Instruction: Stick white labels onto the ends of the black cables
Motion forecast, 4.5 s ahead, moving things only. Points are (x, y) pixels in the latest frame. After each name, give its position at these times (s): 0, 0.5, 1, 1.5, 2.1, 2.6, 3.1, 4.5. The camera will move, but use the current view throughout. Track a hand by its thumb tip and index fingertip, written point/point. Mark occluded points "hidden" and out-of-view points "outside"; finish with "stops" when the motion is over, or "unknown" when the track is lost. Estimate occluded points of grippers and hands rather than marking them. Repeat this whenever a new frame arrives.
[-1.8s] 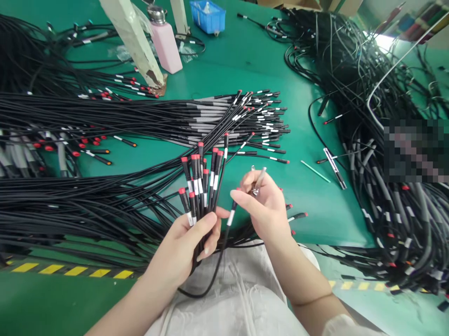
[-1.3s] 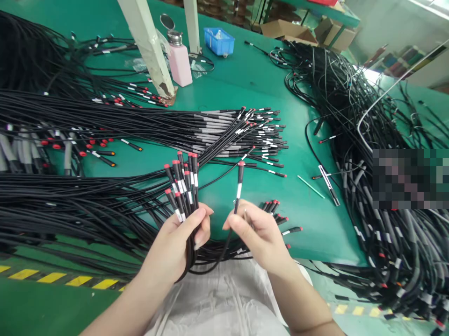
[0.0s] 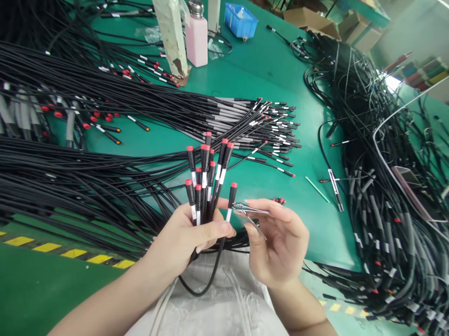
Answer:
bunch of red-capped black cables: (206, 194) (208, 195) (209, 197) (211, 199) (210, 198) (194, 190) (200, 191) (203, 194)
metal nail clippers: (248, 211) (258, 210) (250, 213) (250, 214) (257, 197) (250, 204) (242, 213) (240, 212)
red-capped black cable: (231, 205) (231, 205) (231, 207) (232, 208) (252, 183) hidden hidden hidden
left hand: (236, 222)/(228, 215) (236, 219)/(236, 225) (233, 218)/(234, 221) (235, 222)/(233, 226) (228, 205)/(227, 225) (227, 208)/(221, 210) (229, 215)/(221, 212) (230, 214)/(226, 227)
right hand: (251, 228)/(274, 208) (259, 226)/(282, 209) (251, 232)/(274, 213) (250, 225)/(265, 213) (241, 205)/(236, 220) (231, 218)/(227, 223) (242, 230)/(262, 211) (239, 226)/(252, 215)

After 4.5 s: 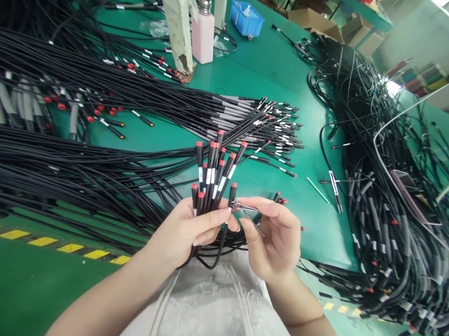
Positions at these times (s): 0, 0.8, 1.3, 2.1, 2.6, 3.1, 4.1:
bunch of red-capped black cables: (209, 190) (205, 189) (200, 188) (206, 191) (211, 192) (211, 192) (203, 191)
metal nail clippers: (246, 209) (263, 196) (254, 208) (245, 210) (243, 213) (243, 215) (256, 206)
red-capped black cable: (231, 203) (257, 183) (250, 193) stops
left hand: (236, 210)/(232, 223) (230, 195)/(233, 210) (234, 204)/(228, 204) (240, 212)/(226, 208) (245, 217)/(223, 216) (243, 220)/(221, 219) (233, 202)/(234, 208)
right hand: (244, 223)/(259, 211) (244, 204)/(243, 220) (254, 206)/(238, 195) (245, 221)/(255, 215) (241, 229)/(258, 215) (241, 230)/(258, 217) (242, 211)/(234, 227)

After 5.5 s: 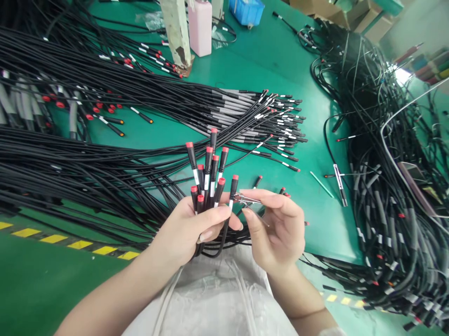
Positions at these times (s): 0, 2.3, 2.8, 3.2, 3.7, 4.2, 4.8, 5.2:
bunch of red-capped black cables: (207, 189) (219, 170) (209, 166) (207, 168) (216, 185) (202, 185) (197, 179) (199, 180)
metal nail clippers: (248, 202) hidden hidden hidden (248, 174) (249, 169) (255, 191) (242, 194)
left hand: (235, 206)/(235, 204) (246, 184)/(239, 180) (231, 179)/(229, 181) (228, 183)/(231, 185) (239, 201)/(243, 210) (237, 204)/(232, 200) (226, 195)/(228, 192) (228, 196)/(228, 209)

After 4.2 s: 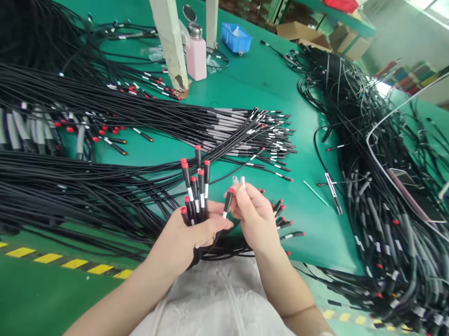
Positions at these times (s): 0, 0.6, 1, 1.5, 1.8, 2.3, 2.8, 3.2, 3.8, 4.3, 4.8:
bunch of red-capped black cables: (197, 201) (192, 195) (195, 196) (195, 198) (193, 199) (192, 197) (189, 196) (192, 199) (178, 200) (190, 204) (192, 204)
metal nail clippers: (240, 184) (245, 204) (233, 208) (231, 210) (236, 209) (228, 212) (237, 208) (219, 215) (228, 220) (235, 216) (240, 213)
red-capped black cable: (227, 207) (217, 204) (218, 203) (218, 206) (217, 206) (216, 206) (220, 208) hidden hidden hidden hidden
red-capped black cable: hidden hidden hidden hidden hidden hidden hidden hidden (209, 202) (218, 210) (221, 211)
left hand: (230, 217)/(226, 213) (219, 209)/(221, 205) (221, 210)/(221, 222) (222, 212)/(218, 214) (223, 212)/(217, 207) (223, 215)/(213, 211) (209, 202)/(216, 206) (209, 201)/(222, 202) (213, 212)/(213, 208) (224, 220)/(218, 211) (225, 217)/(222, 212)
right hand: (239, 187)/(225, 198) (241, 213)/(262, 194) (228, 217)/(247, 210) (228, 217)/(242, 214) (233, 216)/(249, 215) (225, 221)/(237, 220) (234, 214)/(238, 205) (205, 224)/(209, 236) (223, 227)/(210, 233) (232, 230)/(245, 217) (238, 225)/(250, 217)

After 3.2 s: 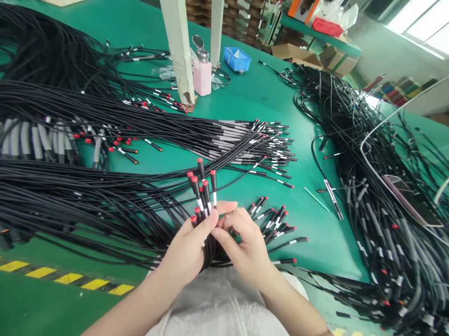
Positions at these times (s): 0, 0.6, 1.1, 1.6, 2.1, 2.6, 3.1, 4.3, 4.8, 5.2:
bunch of red-capped black cables: (204, 203) (192, 204) (203, 208) (204, 208) (210, 208) (207, 208) (205, 199) (204, 195) (205, 197) (205, 199)
metal nail clippers: (229, 218) (238, 223) (245, 218) (249, 216) (248, 217) (265, 203) (250, 184) (241, 201) (245, 204) (245, 209)
red-capped black cable: hidden (220, 206) (229, 213) (231, 214) (233, 215) (250, 208) hidden hidden hidden hidden
red-capped black cable: hidden hidden hidden hidden hidden hidden (241, 210) (227, 199) (231, 202) (231, 202)
left hand: (221, 204)/(231, 206) (224, 215)/(223, 212) (235, 222)/(228, 215) (235, 220)/(231, 216) (237, 222)/(236, 220) (233, 213)/(235, 227) (234, 202)/(232, 211) (235, 208)/(228, 204) (237, 210)/(234, 206) (240, 211)/(230, 209)
right hand: (216, 228)/(219, 239) (233, 230)/(220, 236) (241, 233)/(256, 218) (247, 227)/(259, 218) (244, 228)/(258, 218) (263, 208)/(268, 194) (238, 187)/(240, 203) (241, 215)/(248, 196) (245, 218)/(253, 202) (241, 221)/(249, 203)

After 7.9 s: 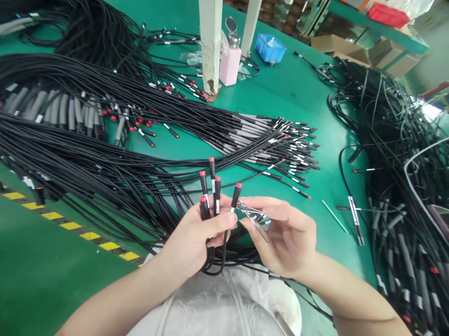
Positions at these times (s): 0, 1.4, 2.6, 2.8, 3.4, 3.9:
bunch of red-capped black cables: (211, 200) (216, 206) (211, 211) (212, 212) (211, 211) (208, 210)
metal nail clippers: (253, 215) (261, 192) (252, 224) (251, 224) (246, 224) (250, 219)
red-capped black cable: hidden (246, 217) (235, 214) (236, 215) (235, 214) (232, 213)
left hand: (244, 210)/(229, 208) (240, 198)/(242, 214) (245, 223)/(233, 221) (245, 221)/(233, 220) (242, 223)/(233, 218) (237, 217)/(235, 227)
right hand: (245, 224)/(259, 217) (250, 190)/(246, 208) (249, 241)/(265, 223) (248, 240)/(263, 222) (246, 236)/(251, 231) (243, 235)/(263, 221)

